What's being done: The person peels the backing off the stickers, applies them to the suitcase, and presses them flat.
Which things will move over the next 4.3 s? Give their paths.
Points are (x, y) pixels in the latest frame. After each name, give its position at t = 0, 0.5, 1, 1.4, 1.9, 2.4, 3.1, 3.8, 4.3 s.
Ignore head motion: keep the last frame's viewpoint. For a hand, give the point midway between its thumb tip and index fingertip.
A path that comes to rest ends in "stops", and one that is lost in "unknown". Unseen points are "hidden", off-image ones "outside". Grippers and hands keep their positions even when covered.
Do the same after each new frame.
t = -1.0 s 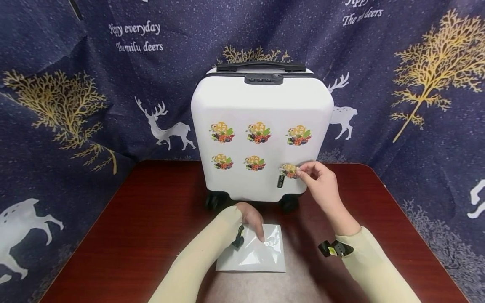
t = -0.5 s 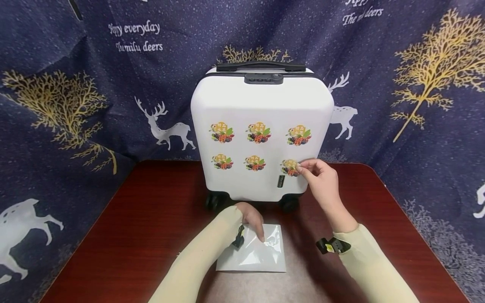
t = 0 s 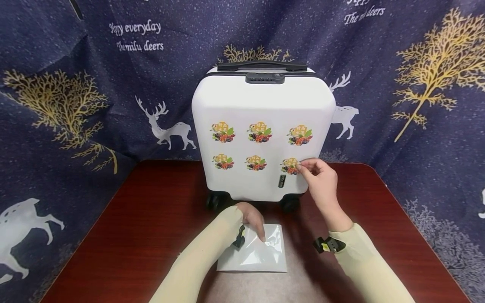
right hand: (300, 165) (299, 164) (298, 164) (300, 163) (303, 161) (302, 171) (300, 190) (293, 214) (286, 234)

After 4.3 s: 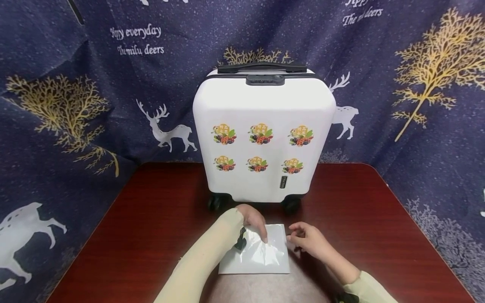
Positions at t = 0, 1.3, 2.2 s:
glossy white backing sheet: (255, 249) (256, 250) (255, 237)
left hand: (264, 243) (247, 237) (224, 241)

